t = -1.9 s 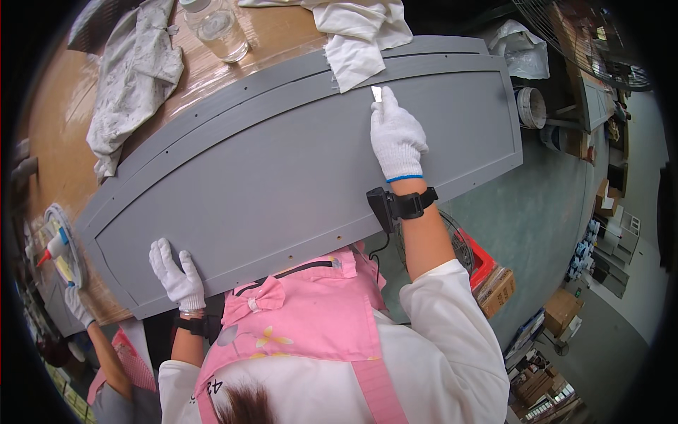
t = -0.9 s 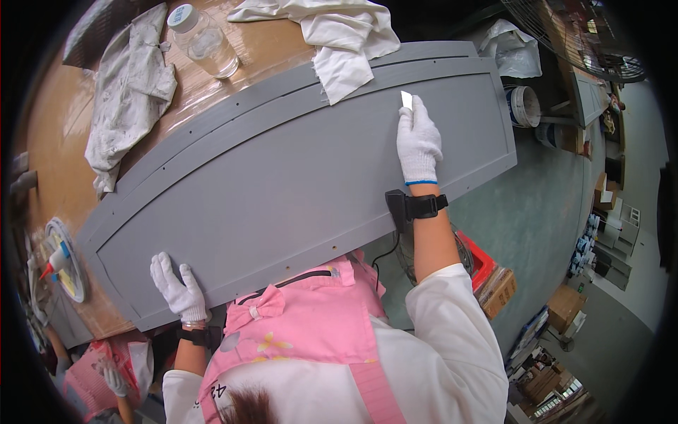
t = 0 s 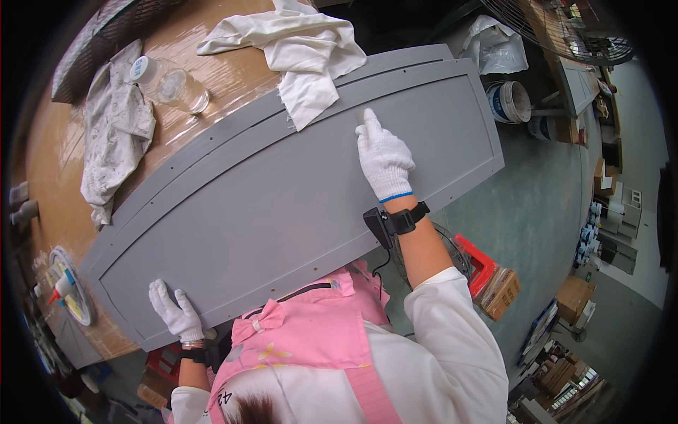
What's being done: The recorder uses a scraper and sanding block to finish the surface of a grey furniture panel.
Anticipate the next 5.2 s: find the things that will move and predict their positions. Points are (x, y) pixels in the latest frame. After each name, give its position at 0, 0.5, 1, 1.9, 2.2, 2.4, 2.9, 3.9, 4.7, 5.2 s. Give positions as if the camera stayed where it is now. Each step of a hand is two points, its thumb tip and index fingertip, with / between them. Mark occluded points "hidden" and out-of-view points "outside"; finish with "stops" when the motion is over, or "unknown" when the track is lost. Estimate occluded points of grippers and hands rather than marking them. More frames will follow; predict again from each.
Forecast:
small metal scraper blade: (362, 119) (404, 104) (443, 125) (494, 145) (495, 142) (495, 143) (482, 129) (269, 164) (262, 165) (252, 170)
left hand: (176, 294)/(159, 282) (175, 295)/(157, 282) (168, 306)/(150, 297) (167, 285)/(148, 277) (166, 298)/(147, 290) (166, 306)/(146, 297) (175, 302)/(155, 291) (166, 316)/(149, 303) (154, 319)/(140, 308) (154, 318)/(140, 308)
right hand: (360, 131)/(372, 113) (400, 113)/(413, 105) (443, 137)/(449, 124) (494, 154)/(493, 143) (498, 152)/(495, 138) (500, 152)/(496, 137) (478, 138)/(482, 130) (272, 181)/(278, 155) (263, 181)/(270, 156) (257, 183)/(266, 158)

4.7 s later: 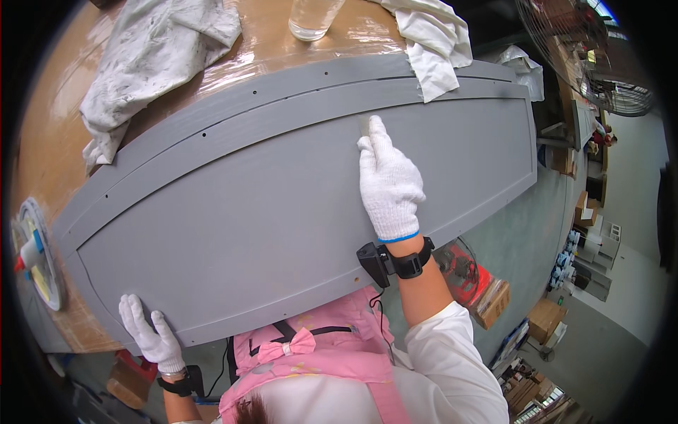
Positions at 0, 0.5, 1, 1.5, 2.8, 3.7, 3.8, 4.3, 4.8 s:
small metal scraper blade: (366, 126) (353, 129) (364, 124) (371, 123) (369, 125) (335, 137) (357, 130) (357, 130) (345, 132)
right hand: (365, 145)/(376, 120) (359, 145)/(373, 120) (368, 140)/(380, 120) (369, 135)/(386, 120) (358, 141)/(380, 121) (331, 155)/(353, 130) (348, 147)/(371, 126) (346, 149)/(368, 125) (337, 154)/(357, 128)

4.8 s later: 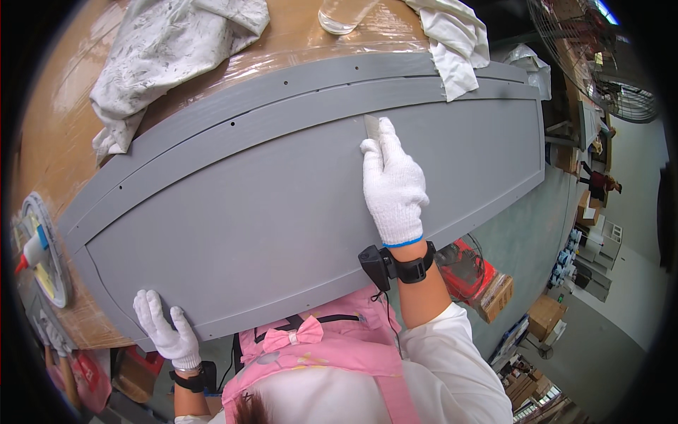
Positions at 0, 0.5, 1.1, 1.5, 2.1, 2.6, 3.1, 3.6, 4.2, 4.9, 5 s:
small metal scraper blade: (372, 126) (373, 128) (394, 125) (421, 130) (403, 126) (362, 136) (376, 133) (337, 129) (344, 135) stops
right hand: (364, 148)/(383, 123) (363, 149)/(383, 124) (392, 142)/(411, 122) (416, 146)/(435, 125) (390, 145)/(413, 119) (352, 156)/(380, 129) (375, 152)/(392, 120) (342, 148)/(358, 117) (349, 150)/(370, 128) (341, 149)/(360, 123) (346, 147)/(365, 123)

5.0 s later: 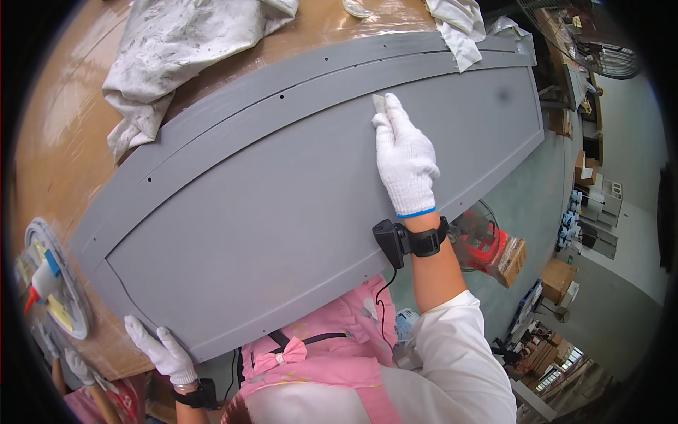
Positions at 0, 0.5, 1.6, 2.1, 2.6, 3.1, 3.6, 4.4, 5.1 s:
small metal scraper blade: (379, 104) (369, 107) (365, 109) (361, 110) (368, 108) (355, 113) (343, 118) (354, 115) (356, 113)
right hand: (383, 118)/(395, 96) (374, 122)/(387, 99) (367, 125)/(381, 101) (365, 127)/(380, 101) (369, 125)/(382, 100) (358, 130)/(370, 103) (349, 135)/(362, 106) (356, 133)/(368, 105) (358, 131)/(372, 105)

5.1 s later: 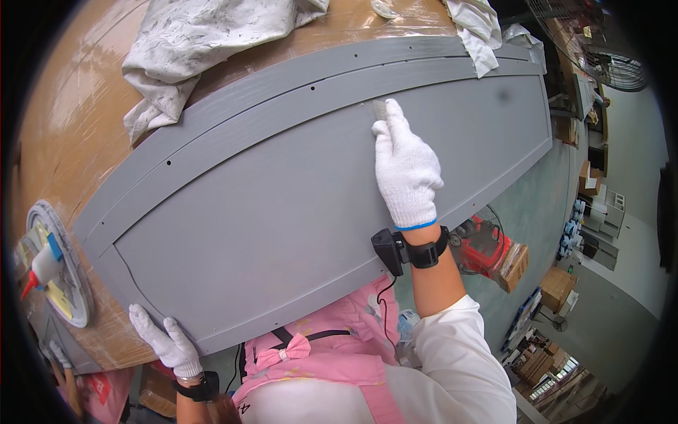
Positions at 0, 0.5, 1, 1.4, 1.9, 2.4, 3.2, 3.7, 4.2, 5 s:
small metal scraper blade: (379, 110) (384, 109) (363, 115) (374, 112) (359, 117) (336, 124) (339, 122) (329, 128) stops
right hand: (381, 127)/(395, 103) (383, 128)/(393, 107) (368, 133)/(381, 108) (365, 134)/(380, 106) (360, 134)/(376, 106) (346, 142)/(358, 111) (337, 145)/(349, 115) stops

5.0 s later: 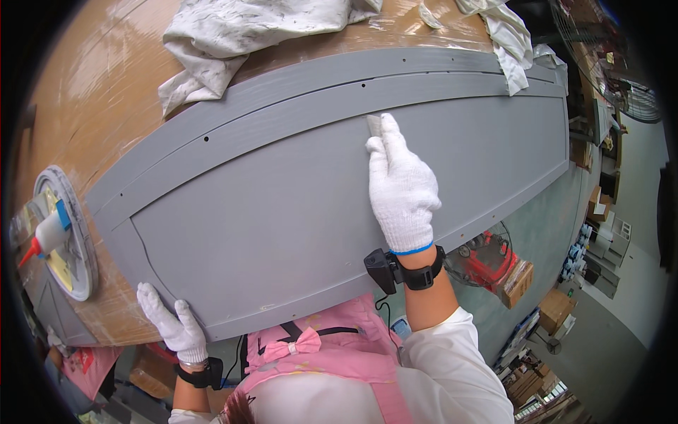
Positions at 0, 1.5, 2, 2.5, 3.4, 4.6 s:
small metal scraper blade: (374, 126) (378, 123) (378, 125) (381, 124) (382, 125) (403, 117)
right hand: (374, 145)/(389, 117) (375, 148)/(386, 116) (378, 147)/(389, 122) (375, 146)/(391, 116) (377, 146)/(394, 118) (401, 137)/(413, 113)

